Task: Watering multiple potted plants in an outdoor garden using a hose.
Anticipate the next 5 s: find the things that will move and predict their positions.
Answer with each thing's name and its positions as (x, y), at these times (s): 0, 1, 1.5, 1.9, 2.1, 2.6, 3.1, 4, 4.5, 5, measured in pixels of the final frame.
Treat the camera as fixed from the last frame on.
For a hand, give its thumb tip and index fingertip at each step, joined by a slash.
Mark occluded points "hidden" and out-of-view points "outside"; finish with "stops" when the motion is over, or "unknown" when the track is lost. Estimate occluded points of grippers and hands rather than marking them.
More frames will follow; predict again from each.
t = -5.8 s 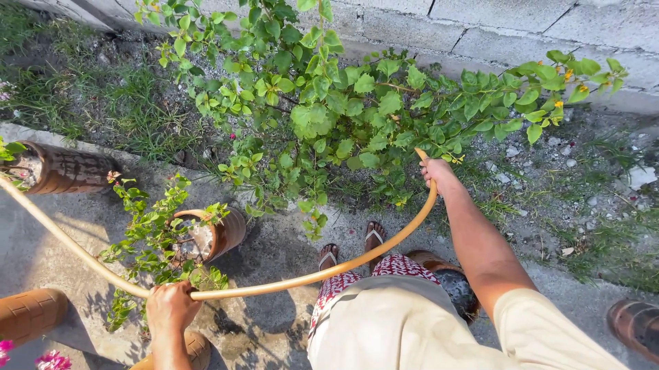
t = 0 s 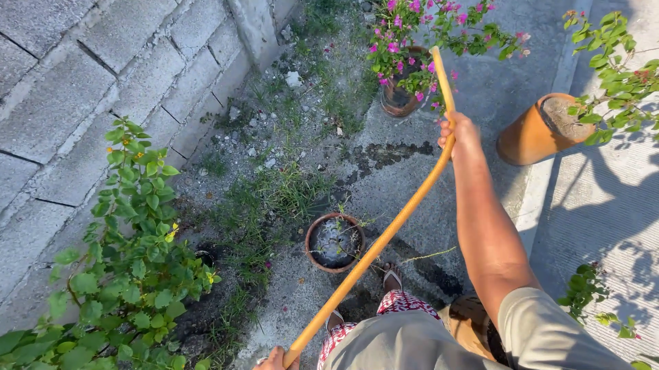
orange garden hose: (391, 230) (365, 337) (361, 364) (317, 305) (271, 261) (259, 202) (280, 142) (313, 120) (301, 132) (311, 113)
left hand: (300, 355)/(283, 361) outside outside outside (244, 297)/(238, 301) (250, 223)/(238, 231) (259, 179)/(246, 188) (268, 151)/(261, 163) (261, 155)/(256, 171) (273, 150)/(271, 165)
right hand: (451, 112)/(446, 114) (364, 247)/(361, 249) (391, 250)/(384, 246) (353, 218)/(351, 218) (294, 205)/(295, 203) (275, 161)/(276, 159) (288, 118)/(288, 117) (339, 96)/(338, 95) (326, 114)/(326, 113) (333, 86)/(332, 82)

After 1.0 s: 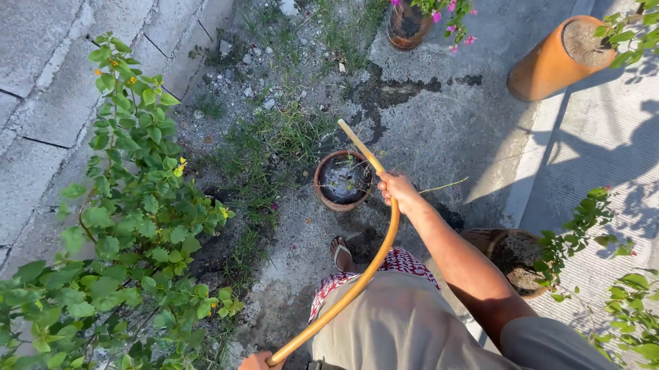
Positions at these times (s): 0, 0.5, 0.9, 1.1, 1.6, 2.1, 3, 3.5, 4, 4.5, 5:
orange garden hose: (380, 257) (378, 279) (335, 226) (287, 185) (269, 125) (288, 57) (321, 35) (307, 52) (319, 27) outside outside
left hand: (288, 357)/(274, 366) (286, 359)/(281, 369) (284, 288)/(267, 300) (262, 221)/(255, 226) (261, 148)/(249, 158) (268, 100)/(254, 111) (274, 70)/(267, 85) (266, 76)/(261, 94) (280, 69)/(277, 88) (317, 39)/(312, 59) (300, 27)/(290, 44)
right hand: (379, 172)/(376, 175) (408, 172)/(400, 170) (370, 139)/(369, 139) (308, 126)/(308, 125) (283, 80)/(284, 78) (295, 29)/(295, 27) (349, 8)/(347, 7) (333, 33)/(332, 32) outside outside outside

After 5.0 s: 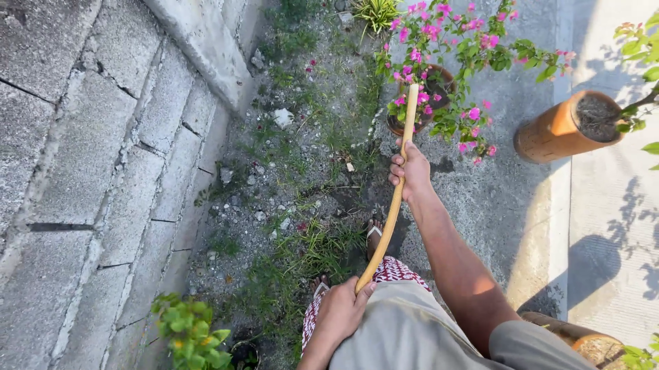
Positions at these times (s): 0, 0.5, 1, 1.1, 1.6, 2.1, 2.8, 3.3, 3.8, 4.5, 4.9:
orange garden hose: (394, 209) (409, 280) (412, 339) (411, 363) outside outside outside outside outside outside outside
left hand: (374, 284)/(363, 296) (367, 341)/(354, 351) outside outside outside outside outside outside outside outside outside
right hand: (409, 143)/(398, 142) (439, 233)/(434, 224) (425, 292)/(424, 285) (424, 313)/(420, 305) outside outside outside outside outside outside outside

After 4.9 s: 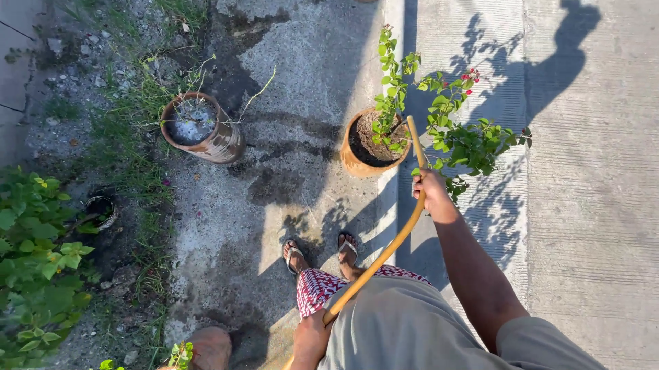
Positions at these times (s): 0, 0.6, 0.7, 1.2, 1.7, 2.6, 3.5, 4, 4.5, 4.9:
orange garden hose: (393, 246) (396, 241) (396, 241) (402, 237) (402, 243) (387, 277) (398, 260) (403, 243) (394, 242) (397, 239)
left hand: (337, 317)/(327, 323) (332, 314)/(329, 315) (333, 312)/(328, 314) (341, 311)/(335, 313) (333, 319)/(329, 319) (324, 347)/(316, 346) (336, 325)/(327, 333) (344, 316)/(339, 320) stops
right hand: (422, 171)/(418, 169) (426, 166)/(420, 163) (426, 165)/(421, 162) (428, 161)/(425, 159) (428, 173)/(423, 168) (416, 204)/(413, 203) (430, 185)/(423, 181) (429, 164)/(423, 162) (411, 157)/(406, 155) (416, 158)/(411, 155)

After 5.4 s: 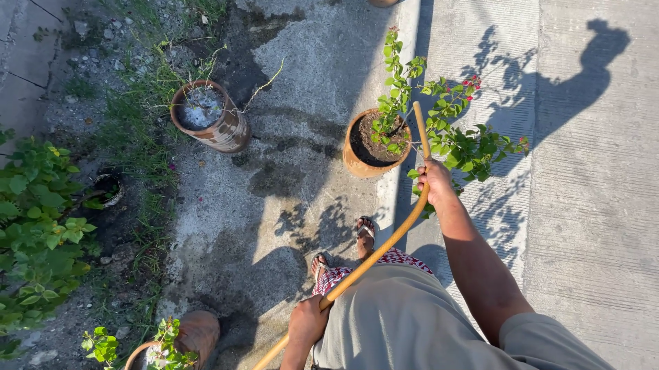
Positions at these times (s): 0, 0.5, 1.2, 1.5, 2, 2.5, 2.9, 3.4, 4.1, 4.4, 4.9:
orange garden hose: (392, 239) (381, 243) (372, 260) (369, 271) (375, 271) (387, 242) (384, 230) (367, 245) (373, 256) (381, 245) (383, 237)
left hand: (331, 303)/(324, 307) (318, 312)/(313, 319) (308, 327)/(304, 333) (303, 332)/(297, 336) (301, 329)/(299, 329) (317, 303)/(313, 304) (316, 298)/(310, 304) (301, 314)/(299, 319) (304, 313)/(296, 318) (311, 307)/(305, 309) (319, 303)/(315, 308)
right hand: (426, 162)/(422, 160) (405, 163)/(400, 162) (392, 182)/(387, 182) (395, 193)/(391, 191) (412, 196)/(408, 196) (424, 168)/(419, 165) (410, 152)/(405, 151) (388, 167)/(384, 167) (410, 181)/(406, 181) (416, 170)/(412, 167) (407, 159)/(403, 157)

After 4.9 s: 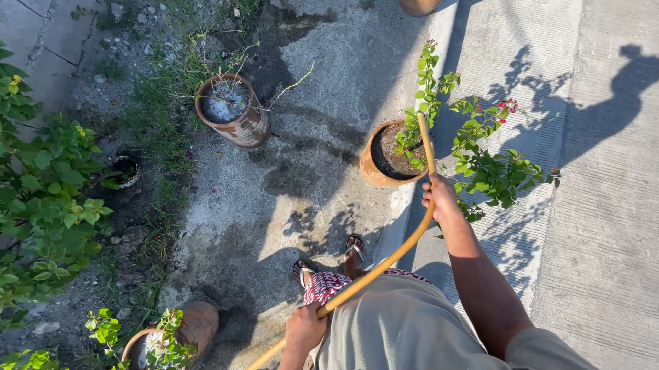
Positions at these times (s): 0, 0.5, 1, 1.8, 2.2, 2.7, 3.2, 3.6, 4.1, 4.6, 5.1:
orange garden hose: (397, 255) (394, 265) (392, 277) (398, 291) (419, 271) (438, 257) (436, 255) (432, 258) (432, 260) (425, 265) (392, 262)
left hand: (325, 313)/(321, 318) (318, 320)/(313, 328) (316, 330)/(311, 338) (323, 348)/(320, 354) (339, 346)/(333, 352) (353, 335)/(348, 344) (358, 335)/(351, 344) (352, 335)/(344, 343) (358, 339)/(353, 346) (373, 323)/(367, 332) (364, 327)/(355, 337)
right hand: (431, 177)/(427, 175) (422, 187)/(416, 186) (425, 196)/(420, 196) (436, 211)/(432, 208) (445, 199)/(443, 198) (458, 188)/(454, 187) (453, 185)/(448, 184) (447, 187)/(441, 187) (443, 192)/(439, 191) (438, 187)/(434, 185) (385, 163)/(381, 166)

